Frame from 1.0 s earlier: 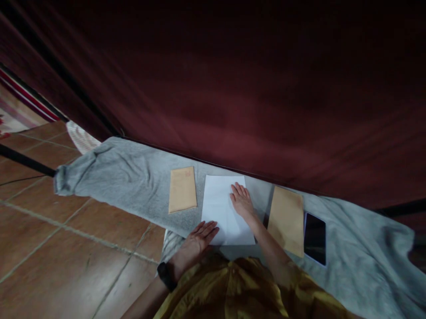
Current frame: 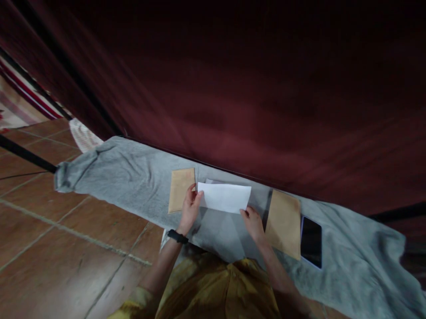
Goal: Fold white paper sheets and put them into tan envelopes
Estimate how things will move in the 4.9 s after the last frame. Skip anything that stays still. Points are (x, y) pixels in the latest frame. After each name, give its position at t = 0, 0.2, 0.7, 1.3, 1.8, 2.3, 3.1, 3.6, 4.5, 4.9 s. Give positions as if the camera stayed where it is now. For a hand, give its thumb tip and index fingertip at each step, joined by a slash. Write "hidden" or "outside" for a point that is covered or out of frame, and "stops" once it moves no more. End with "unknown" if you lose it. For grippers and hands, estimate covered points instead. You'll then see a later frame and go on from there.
left hand: (201, 193)/(197, 185) (204, 199)/(199, 188) (207, 206)/(210, 193) (221, 205)/(222, 193) (227, 204)/(219, 191) (226, 206)/(224, 195) (225, 198)/(221, 187) (217, 211)/(210, 199) (215, 214)/(210, 201) (217, 215)/(210, 202)
right hand: (242, 210)/(240, 214) (242, 212)/(241, 215) (246, 216)/(248, 207) (223, 198)/(224, 191) (238, 202)/(246, 194) (228, 209)/(232, 198) (233, 212)/(237, 200) (234, 211)/(240, 199) (233, 214)/(237, 201) (231, 217)/(237, 204)

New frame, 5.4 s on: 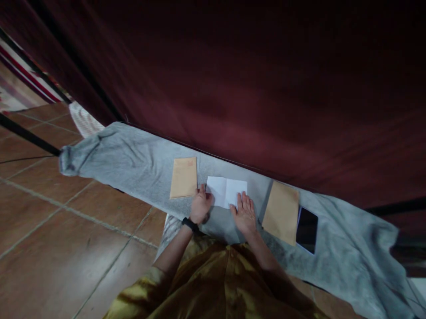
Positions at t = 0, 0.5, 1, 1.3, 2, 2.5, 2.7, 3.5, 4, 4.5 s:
white paper sheet: (226, 192) (222, 195) (234, 200) (235, 202) (230, 205) (230, 203) (231, 204) (228, 203) stops
left hand: (210, 194)/(206, 185) (212, 203)/(208, 202) (216, 203)/(216, 194) (219, 201)/(219, 201) (215, 204)/(216, 195) (231, 212)/(230, 197) (228, 211)/(226, 195) (230, 216)/(233, 202) (237, 217)/(245, 209) (244, 210)/(249, 203)
right hand: (233, 206)/(240, 195) (219, 214)/(216, 199) (239, 220)/(235, 211) (243, 214)/(241, 212) (239, 215)/(239, 201) (232, 217)/(235, 204) (234, 218)/(239, 204) (233, 216)/(236, 202) (238, 236)/(236, 221) (240, 234)/(236, 221)

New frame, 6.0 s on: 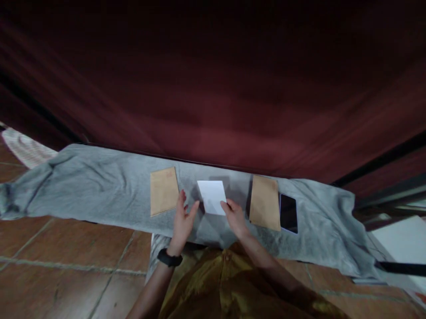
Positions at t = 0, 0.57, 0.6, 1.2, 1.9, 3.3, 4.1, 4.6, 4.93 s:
white paper sheet: (213, 197) (208, 216) (207, 216) (213, 203) (221, 211) (220, 220) (227, 209) stops
small tan envelope: (164, 191) (164, 191) (164, 191) (168, 193) (183, 197) (187, 197) stops
left hand: (197, 202)/(186, 191) (195, 217)/(197, 215) (194, 215)/(196, 213) (173, 215)/(178, 212) (194, 216)/(195, 208) (197, 218)/(200, 214) (206, 216)/(208, 211) (203, 217)/(206, 212) (207, 210)/(206, 204)
right hand: (220, 203)/(216, 207) (220, 210)/(220, 210) (219, 212)/(219, 212) (223, 209)/(223, 208) (231, 217)/(231, 216) (233, 221)/(231, 222) (239, 212)/(239, 213) (235, 215)/(233, 219) (234, 215)/(233, 219)

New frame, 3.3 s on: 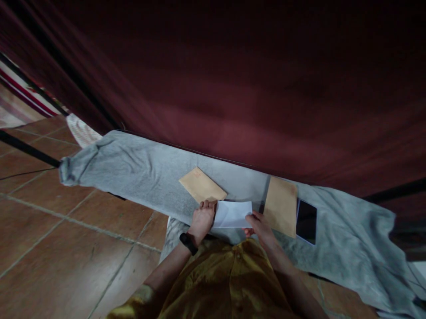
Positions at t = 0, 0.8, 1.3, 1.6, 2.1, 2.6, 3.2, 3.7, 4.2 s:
white paper sheet: (233, 214) (241, 205) (237, 207) (238, 206) (237, 203) (231, 202) (235, 202) (235, 201) (238, 201)
small tan envelope: (202, 188) (206, 189) (203, 189) (203, 189) (202, 187) (202, 189) (203, 189) (208, 193) (213, 196)
left hand: (211, 209)/(213, 205) (219, 208)/(221, 205) (216, 209)/(219, 204) (220, 203)/(220, 198) (222, 201)/(221, 200) (220, 201)/(219, 203) (214, 194)/(212, 194) unknown
right hand: (245, 217)/(244, 218) (253, 210)/(252, 211) (248, 213)/(246, 216) (247, 213)/(245, 216) (247, 210)/(244, 212) (243, 210)/(242, 211) (243, 206)/(241, 208) (237, 203)/(233, 204) (236, 202)/(235, 208)

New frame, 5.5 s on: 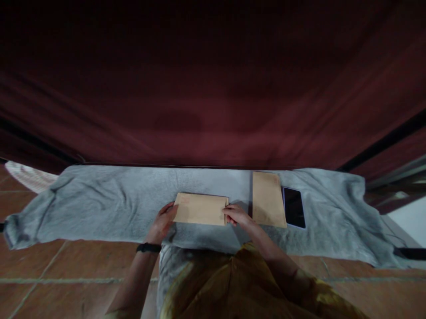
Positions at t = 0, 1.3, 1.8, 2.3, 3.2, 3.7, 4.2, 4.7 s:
small tan envelope: (200, 209) (198, 211) (198, 212) (197, 211) (195, 203) stops
right hand: (221, 212)/(225, 217) (220, 213)/(223, 221) (220, 214)/(224, 221) (219, 214)/(223, 222) (216, 221)/(211, 217) (215, 216)/(213, 216) (209, 233)/(204, 220) (209, 232)/(203, 219)

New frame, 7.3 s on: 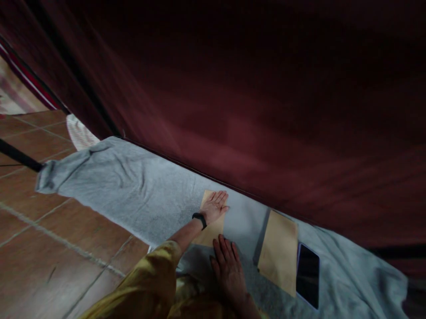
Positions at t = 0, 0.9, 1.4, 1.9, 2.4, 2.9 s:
left hand: (228, 208)/(228, 196) (218, 264)/(224, 243) (218, 272)/(225, 249) (218, 274)/(225, 249) (217, 272)/(224, 251) (212, 265)/(221, 258)
right hand: (214, 261)/(214, 242) (217, 235)/(214, 224) (215, 206)/(220, 196) (209, 225)/(204, 214) (209, 214)/(210, 202) (217, 264)/(214, 245)

